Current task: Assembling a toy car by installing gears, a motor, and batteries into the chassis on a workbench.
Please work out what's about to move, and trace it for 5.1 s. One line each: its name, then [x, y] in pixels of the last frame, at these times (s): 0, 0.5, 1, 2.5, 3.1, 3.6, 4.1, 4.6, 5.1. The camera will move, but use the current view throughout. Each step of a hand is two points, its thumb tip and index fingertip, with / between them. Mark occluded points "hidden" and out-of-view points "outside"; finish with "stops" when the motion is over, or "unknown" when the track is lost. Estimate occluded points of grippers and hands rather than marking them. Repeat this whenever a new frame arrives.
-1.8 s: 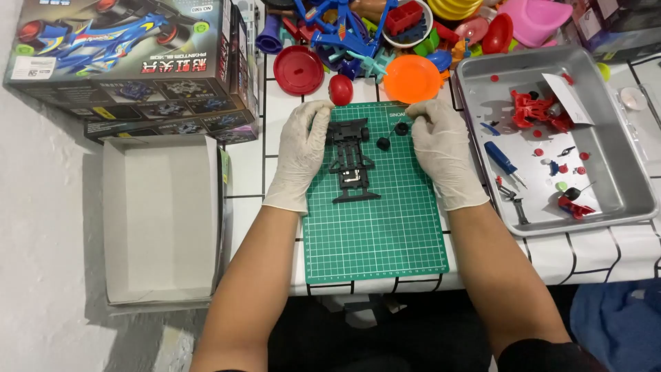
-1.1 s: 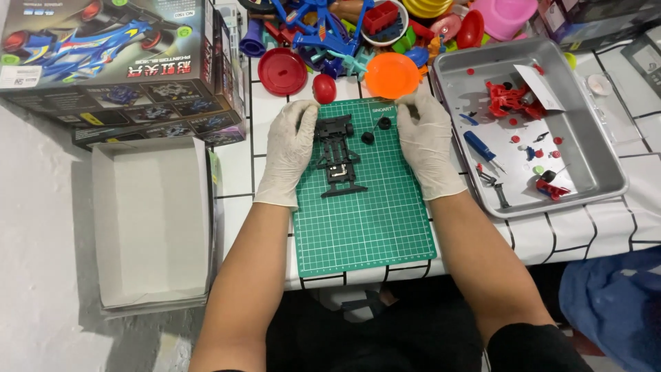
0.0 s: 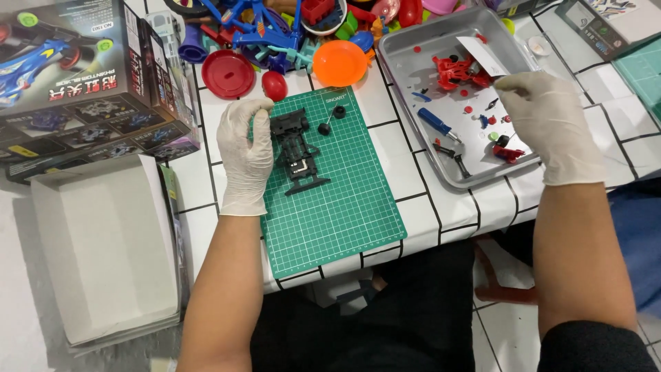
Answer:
small silver motor with blue cap: hidden hidden hidden [481, 112] [341, 142] [335, 143] [321, 134] [306, 129] [312, 127]
white paper slip: [482, 55] [472, 41] [479, 33] [481, 49] stops
left hand: [262, 110]/[271, 105] [258, 110]/[269, 106] [257, 109]/[270, 108] [269, 109]/[277, 107] [316, 151]/[307, 117] [309, 140]/[305, 112] [319, 137]/[311, 108] [317, 139]/[304, 99] [318, 138]/[306, 102]
right hand: [507, 91]/[493, 88] [485, 71]/[470, 62] [485, 66]/[485, 56] [481, 119]/[474, 112] [336, 152]/[332, 144] [331, 154]/[323, 145] [311, 147]/[304, 121] [326, 128]/[324, 92] [316, 127]/[309, 122]

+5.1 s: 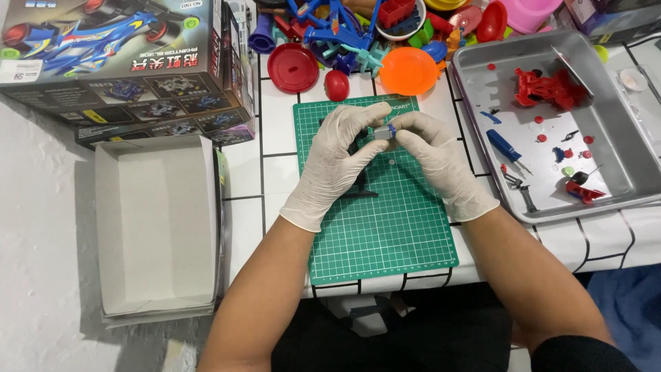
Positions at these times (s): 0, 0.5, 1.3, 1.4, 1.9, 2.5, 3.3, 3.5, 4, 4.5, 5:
small silver motor with blue cap: [384, 132] [391, 132] [394, 150] [394, 149] [393, 150] [393, 152] stops
left hand: [391, 144]/[388, 105] [387, 139]/[397, 117] [398, 158]/[392, 146] [398, 159]/[391, 147] [396, 160]/[385, 150] [394, 163]/[386, 150] [395, 159]/[386, 154] [394, 160]/[386, 153] stops
right hand: [387, 132]/[379, 126] [389, 136]/[388, 127] [389, 141]/[395, 142] [391, 140]/[396, 142] [390, 143]/[393, 142] [388, 145]/[393, 144] [384, 145]/[390, 144] [383, 146]/[390, 144] stops

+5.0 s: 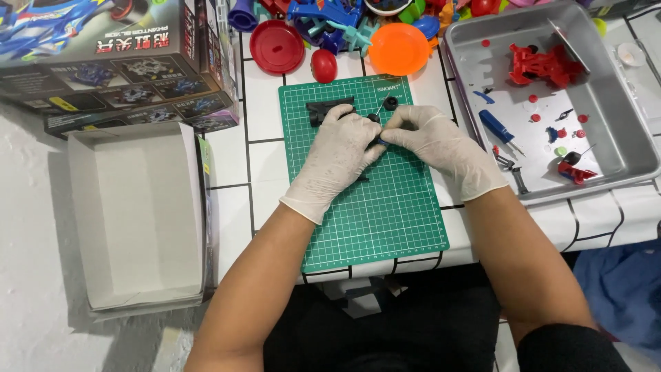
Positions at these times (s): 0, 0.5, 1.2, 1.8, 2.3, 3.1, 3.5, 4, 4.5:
small silver motor with blue cap: [382, 142] [363, 99] stops
left hand: [385, 150]/[374, 139] [373, 108]/[371, 97] [375, 108]/[378, 105] [371, 106]/[372, 104] [374, 106]/[373, 101] stops
right hand: [373, 136]/[381, 133] [385, 114]/[392, 99] [376, 124]/[387, 123] [374, 120]/[380, 118] [375, 119]/[389, 101] [380, 115]/[384, 107] [377, 116]/[382, 103] [377, 117]/[383, 103] [377, 118]/[376, 112]

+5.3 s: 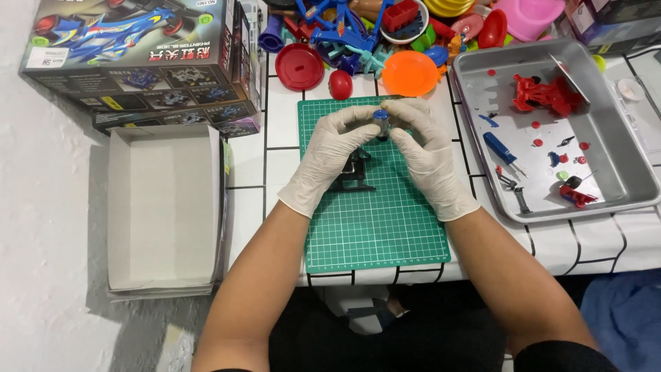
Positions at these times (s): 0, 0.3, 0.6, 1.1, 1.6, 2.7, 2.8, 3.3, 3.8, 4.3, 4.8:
black toy car chassis: [354, 161] [354, 161] [354, 161] [348, 152] stops
small silver motor with blue cap: [381, 119] [385, 124] [387, 120] [357, 154] [345, 165] stops
left hand: [386, 126]/[386, 110] [387, 127]/[385, 110] [376, 124]/[382, 111] [336, 127]/[341, 120] [342, 146]/[342, 147] [341, 157]/[345, 157] [339, 157]/[347, 158] [337, 157]/[348, 152] [337, 158]/[348, 150] [341, 163]/[349, 152] [343, 166]/[349, 155]
right hand: [387, 129]/[385, 103] [386, 130]/[385, 110] [389, 124]/[392, 107] [354, 164]/[352, 143] [345, 170]/[339, 155] [342, 172]/[337, 159] [342, 171]/[337, 158] [343, 172]/[337, 160] [341, 172]/[341, 162] [343, 174]/[342, 166] [356, 162]/[350, 152]

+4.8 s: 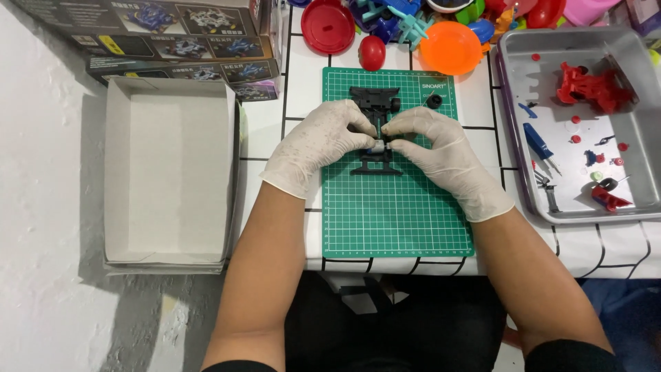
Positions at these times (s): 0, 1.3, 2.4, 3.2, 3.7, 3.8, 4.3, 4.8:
black toy car chassis: [376, 131] [376, 129] [376, 131] [405, 91] [410, 87] [410, 89] [411, 95] [408, 98]
small silver motor with blue cap: [376, 148] hidden [376, 147] [395, 116] [405, 117] [405, 117] [408, 123] [405, 124]
left hand: [373, 147]/[380, 135] [372, 146]/[379, 134] [362, 105]/[353, 117] [389, 94]/[397, 63] [410, 102]/[414, 80] [412, 103]/[415, 83] [420, 110]/[419, 89] [420, 107]/[414, 91]
right hand: [388, 144]/[384, 131] [385, 150]/[376, 147] [397, 142]/[399, 132] [411, 116]/[417, 98] [422, 106]/[438, 76] [425, 109]/[442, 79] [418, 114]/[421, 75] [414, 116]/[417, 78]

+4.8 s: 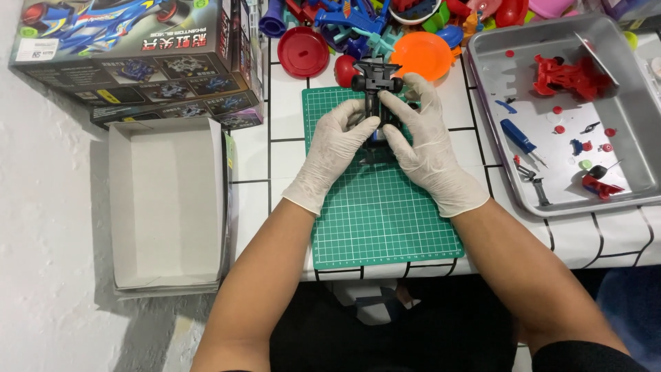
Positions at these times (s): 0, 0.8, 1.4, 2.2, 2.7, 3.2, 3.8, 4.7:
black toy car chassis: [377, 111] [368, 119] [371, 120] [381, 134] [384, 138] [381, 132] [367, 124] [365, 117]
small silver motor with blue cap: [378, 135] [364, 137] [366, 140] [376, 156] [379, 158] [375, 152] [365, 143] [364, 137]
left hand: [387, 119]/[382, 103] [364, 99]/[368, 98] [377, 109]/[379, 115] [393, 130]/[395, 138] [403, 131]/[400, 140] [388, 122]/[384, 133] [375, 112]/[368, 125] [360, 108]/[353, 117]
right hand: [387, 126]/[383, 91] [376, 129]/[387, 91] [406, 116]/[398, 99] [393, 122]/[404, 83] [397, 125]/[399, 88] [398, 118]/[394, 88] [433, 106]/[421, 112] [589, 166]/[596, 169]

